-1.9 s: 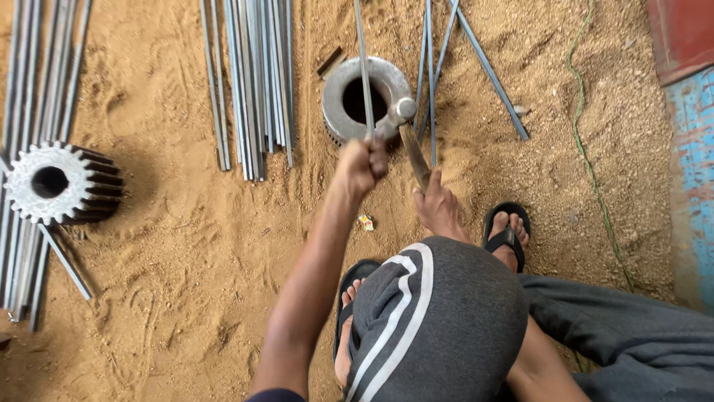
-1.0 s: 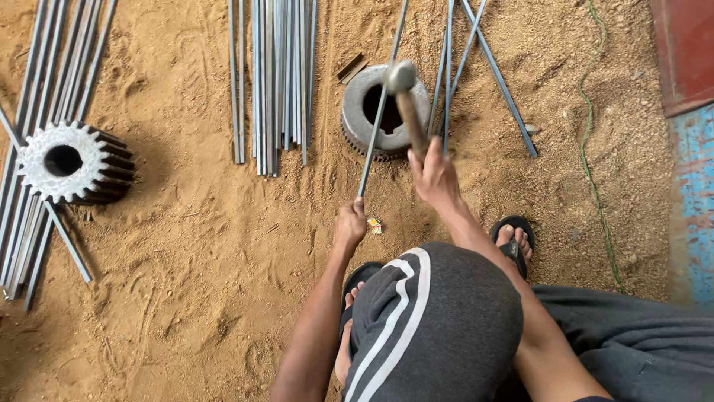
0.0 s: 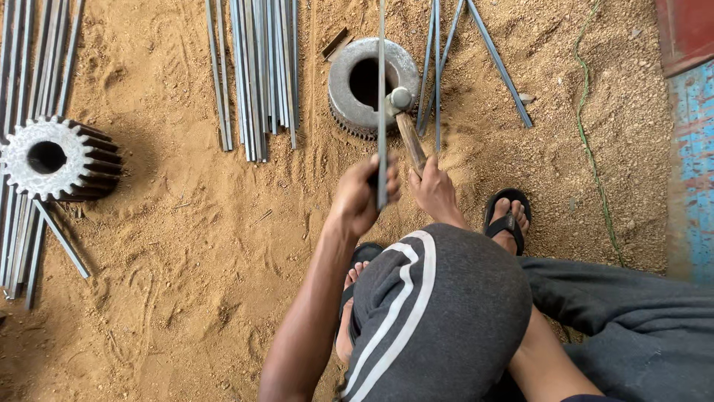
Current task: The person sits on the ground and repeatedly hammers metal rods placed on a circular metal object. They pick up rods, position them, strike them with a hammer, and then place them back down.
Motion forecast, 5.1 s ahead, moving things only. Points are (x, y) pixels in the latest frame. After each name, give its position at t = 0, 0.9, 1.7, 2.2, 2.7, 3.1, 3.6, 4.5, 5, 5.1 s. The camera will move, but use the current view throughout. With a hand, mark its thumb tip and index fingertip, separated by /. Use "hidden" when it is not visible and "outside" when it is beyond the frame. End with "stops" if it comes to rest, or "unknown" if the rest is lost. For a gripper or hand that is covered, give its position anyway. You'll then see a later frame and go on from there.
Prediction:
wooden-handled hammer: (409, 136) (410, 134) (426, 135) (429, 161) (447, 48) (429, 90) (427, 105) (428, 103) (433, 113) (435, 115)
thin square metal rod: (382, 84) (384, 78) (426, 24) stops
thin square metal rod: (295, 58) (295, 58) (295, 58) (295, 58) (295, 58) (295, 58) (295, 21) (380, 67) outside outside
left hand: (372, 157)/(395, 162) (378, 142)/(398, 145) (340, 222)/(339, 209) (120, 386)/(104, 383) (259, 130)/(263, 117) (297, 147)/(291, 153) (293, 148)/(292, 153) (388, 214)/(393, 211) (416, 36)/(433, 34) (422, 12)/(440, 14)
right hand: (416, 172)/(428, 162) (414, 170)/(426, 161) (429, 172)/(442, 167) (442, 188)/(449, 173) (476, 90)/(492, 82) (441, 118)/(451, 109) (446, 134)/(451, 126) (438, 132)/(446, 128) stops

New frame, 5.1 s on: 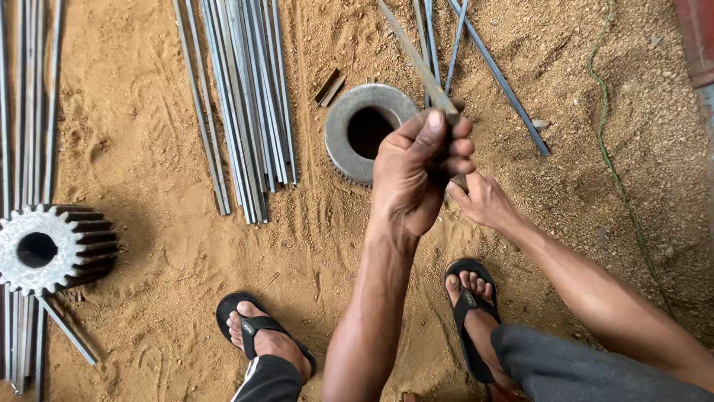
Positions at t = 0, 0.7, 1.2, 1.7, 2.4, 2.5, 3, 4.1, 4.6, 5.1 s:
wooden-handled hammer: (445, 164) (458, 182) (447, 176) (441, 181) (416, 154) (427, 122) (433, 171) (452, 187) stops
thin square metal rod: (414, 56) (413, 66) (392, 119) (385, 83) (373, 83) (373, 84) (372, 82) (404, 67) (401, 70) (407, 71)
left hand: (435, 115)/(455, 107) (429, 115)/(454, 97) (401, 202)/(413, 185) (362, 181)/(366, 208) (361, 181)/(373, 210) (359, 185)/(373, 210) (362, 196)/(377, 218) (411, 105)/(442, 95) (407, 104)/(438, 100) (405, 104)/(435, 87)
right hand: (450, 184)/(458, 179) (451, 190)/(459, 178) (451, 195)/(462, 196) (444, 200)/(457, 203) (421, 178)/(434, 182) (440, 158)/(449, 155) (445, 194)/(456, 197) (451, 198)/(463, 194) stops

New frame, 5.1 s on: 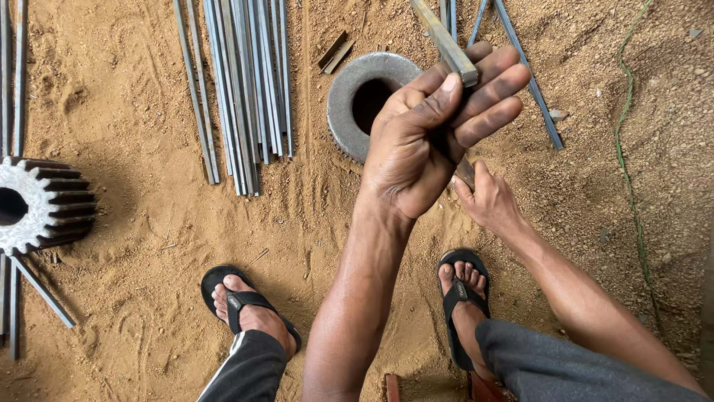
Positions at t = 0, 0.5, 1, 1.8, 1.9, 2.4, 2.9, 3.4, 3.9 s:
wooden-handled hammer: (464, 171) (463, 171) (463, 171) (450, 158) (445, 148) (412, 132) (412, 140) (449, 142) hidden
thin square metal rod: (438, 33) (431, 36) (431, 40) (392, 41) (389, 45) (383, 49) (383, 63) (402, 81) (434, 26)
left hand: (445, 76)/(480, 58) (430, 77)/(466, 60) (434, 71)/(468, 58) (368, 158)/(373, 185) (367, 162)/(377, 185) (364, 172)/(374, 195) (364, 193)/(374, 212) (402, 149)/(427, 142) (438, 68)/(474, 62)
right hand: (458, 180)/(471, 174) (459, 180)/(470, 179) (459, 181)/(470, 177) (453, 180)/(463, 184) (450, 176)/(460, 178) (429, 148)/(445, 140) (427, 160)/(441, 159) (456, 171)/(466, 167) (461, 177)/(470, 173)

